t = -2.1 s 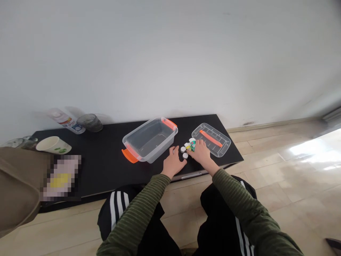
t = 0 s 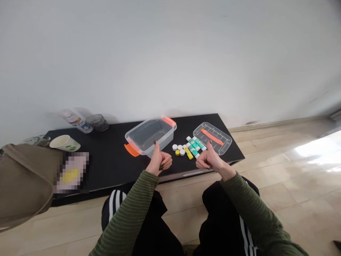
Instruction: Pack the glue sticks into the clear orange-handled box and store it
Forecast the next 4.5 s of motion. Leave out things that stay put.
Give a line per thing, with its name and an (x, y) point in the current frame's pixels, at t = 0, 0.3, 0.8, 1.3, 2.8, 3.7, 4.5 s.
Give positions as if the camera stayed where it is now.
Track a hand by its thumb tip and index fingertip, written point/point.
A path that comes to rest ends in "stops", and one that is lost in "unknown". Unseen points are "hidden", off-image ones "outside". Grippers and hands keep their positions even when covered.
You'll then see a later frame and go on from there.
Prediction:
yellow glue stick: (188, 152) (188, 152) (187, 152) (186, 150) (175, 157) hidden (172, 161)
yellow glue cap: (177, 152) (177, 152) (178, 152) (176, 145) (172, 150) hidden hidden
white glue cap: (182, 152) (182, 152) (182, 152) (182, 152) (182, 152) (183, 153) (180, 144)
left hand: (159, 142)/(162, 165) (166, 142)/(171, 162) (177, 155)/(177, 152) (175, 146)/(174, 146) (174, 150)/(174, 147) (182, 157)/(183, 152) (179, 145)/(177, 145)
right hand: (208, 141)/(210, 167) (194, 143)/(197, 159) (188, 157)/(192, 155) (189, 156)/(189, 154) (188, 157)/(189, 157) (194, 158)/(196, 154) (194, 157)/(192, 151)

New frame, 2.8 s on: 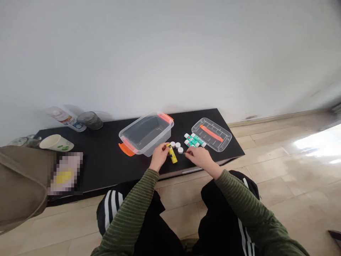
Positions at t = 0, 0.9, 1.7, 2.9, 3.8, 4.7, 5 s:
green and white glue stick: (190, 145) (189, 149) (187, 148) (188, 149) (188, 153) stops
green and white glue stick: (192, 140) (192, 140) (192, 140) (192, 140) (188, 141) (186, 143) (186, 144)
white glue cap: (181, 150) (180, 151) (176, 143) (185, 144) stops
left hand: (171, 147)/(171, 144) (180, 154)/(180, 150) (176, 143)/(174, 142) (182, 149)/(183, 142) (176, 141)/(174, 138) (172, 138)/(173, 135) (174, 138)/(175, 136)
right hand: (185, 154)/(187, 155) (192, 155)/(195, 151) (192, 154)/(191, 148) (189, 154)/(194, 153) (192, 146)/(192, 145) (191, 149)/(189, 142) (191, 149)/(188, 142)

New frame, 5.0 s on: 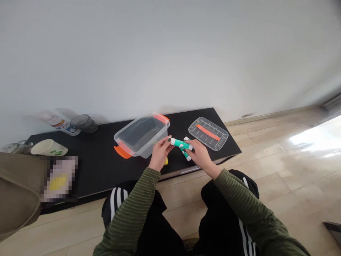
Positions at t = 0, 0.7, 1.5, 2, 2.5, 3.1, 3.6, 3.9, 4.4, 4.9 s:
green and white glue stick: (185, 154) (185, 154) (185, 154) (185, 154) (185, 154) (185, 154) (185, 154) (185, 154) (185, 154) (175, 145)
green and white glue stick: (182, 144) (183, 146) (193, 141) stops
green and white glue stick: (188, 140) (188, 140) (188, 140) (188, 146) (179, 147) (180, 149) (178, 151) (167, 153) (128, 139) (132, 148)
white glue cap: (173, 142) (173, 142) (188, 138) stops
white glue cap: hidden hidden (172, 145) (172, 142) (168, 141) (171, 144) (172, 145) (164, 145) (130, 135) hidden
left hand: (170, 139)/(171, 137) (172, 142)/(173, 139) (172, 147)/(175, 143) (171, 141)/(171, 139) (165, 140)/(167, 138) (168, 141)/(169, 138) (170, 144)/(171, 139) (159, 146)/(158, 139) (125, 138)/(126, 140) unknown
right hand: (188, 150)/(185, 142) (187, 151)/(184, 144) (198, 146)/(199, 143) (191, 149)/(191, 148) (187, 151)/(186, 145) (186, 153)/(184, 147) (182, 155)/(180, 149) (176, 154)/(173, 153) (143, 140)/(145, 136) (140, 142)/(139, 140)

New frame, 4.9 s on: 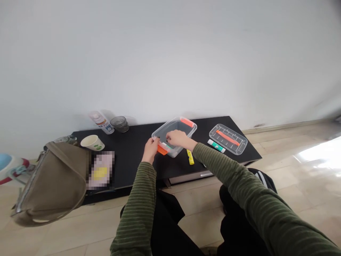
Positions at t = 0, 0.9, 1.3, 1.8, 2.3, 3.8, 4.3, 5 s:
clear plastic box with orange latches: (173, 136) (174, 137) (174, 136) (174, 136) (174, 137) (174, 136) (174, 136) (186, 141)
yellow glue stick: (190, 157) (190, 157) (190, 157) (190, 157) (190, 157) (190, 157) (189, 156) (200, 131)
green and white glue stick: (215, 139) (192, 135) (168, 141) (169, 143) (170, 145) (170, 145) (170, 145) (181, 147)
green and white glue stick: (216, 146) (216, 146) (216, 146) (216, 146) (213, 143) (173, 142) (173, 141) (186, 145)
green and white glue stick: (170, 144) hidden hidden (166, 148) (166, 148) (166, 148) (166, 148) (177, 149)
yellow glue cap: (189, 151) (189, 151) (189, 151) (189, 151) (189, 151) (189, 151) (188, 150) (198, 125)
white glue cap: hidden (192, 126) (166, 139) (166, 140) (166, 142) (166, 142) (166, 142) (179, 144)
white glue cap: (210, 142) (210, 142) (210, 142) (210, 142) (210, 142) (169, 139) (169, 139) (183, 141)
white glue cap: hidden hidden hidden hidden hidden hidden (162, 145) (174, 146)
right hand: (170, 141)/(168, 140) (194, 139)/(194, 134) (171, 145)/(173, 143) unknown

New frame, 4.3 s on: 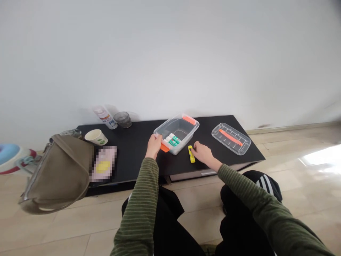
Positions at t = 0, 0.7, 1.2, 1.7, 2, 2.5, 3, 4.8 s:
clear plastic box with orange latches: (176, 134) (188, 139) (196, 143) (197, 143) (197, 143) (198, 142) (200, 144) (198, 146)
clear lid with orange handle: (231, 138) (231, 138) (231, 138) (232, 137) (231, 137) (237, 119) (201, 139) (197, 140)
yellow glue stick: (191, 154) (203, 129) (201, 145) (207, 145) stops
green and white glue stick: (172, 142) (184, 145) (192, 148) stops
green and white glue stick: (175, 139) (188, 143) (197, 147) stops
green and white glue stick: (168, 144) (179, 146) (186, 149) stops
yellow glue cap: (190, 148) (202, 122) (199, 143) (207, 142) (207, 142) (207, 142) hidden hidden
white glue cap: (168, 139) (182, 141) (190, 143) (190, 143) (190, 143) (190, 143) hidden hidden
white glue cap: (172, 136) (186, 138) (195, 142) (195, 142) (195, 142) (195, 142) hidden hidden
white glue cap: (165, 142) (177, 143) (184, 145) (184, 145) (184, 145) (184, 145) hidden hidden
left hand: (161, 136)/(161, 138) (173, 136)/(173, 138) (179, 138)/(180, 137) (178, 137)/(178, 138) (179, 137)/(178, 141) (180, 135)/(179, 141) (180, 131)/(181, 136) (182, 143)/(179, 147)
right hand: (192, 150)/(195, 149) (202, 131)/(203, 129) (205, 150)/(202, 147) (235, 147)/(234, 147) (240, 152)/(238, 153) (268, 125)/(264, 126) (217, 118)/(214, 122) (215, 138)/(214, 129)

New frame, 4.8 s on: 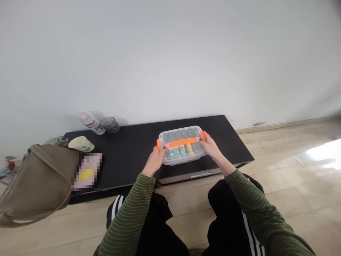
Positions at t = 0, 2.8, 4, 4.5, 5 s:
clear plastic box with orange latches: (183, 149) (185, 194) hidden hidden hidden
clear lid with orange handle: (182, 143) (185, 189) hidden hidden hidden
pale cabinet drawer: (200, 175) (210, 207) (201, 178) stops
left hand: (165, 148)/(162, 152) (166, 198)/(170, 193) (171, 193)/(169, 162) (172, 195)/(174, 188) (184, 212)/(183, 213)
right hand: (200, 140)/(200, 131) (208, 202)/(210, 202) (222, 185)/(212, 153) unknown

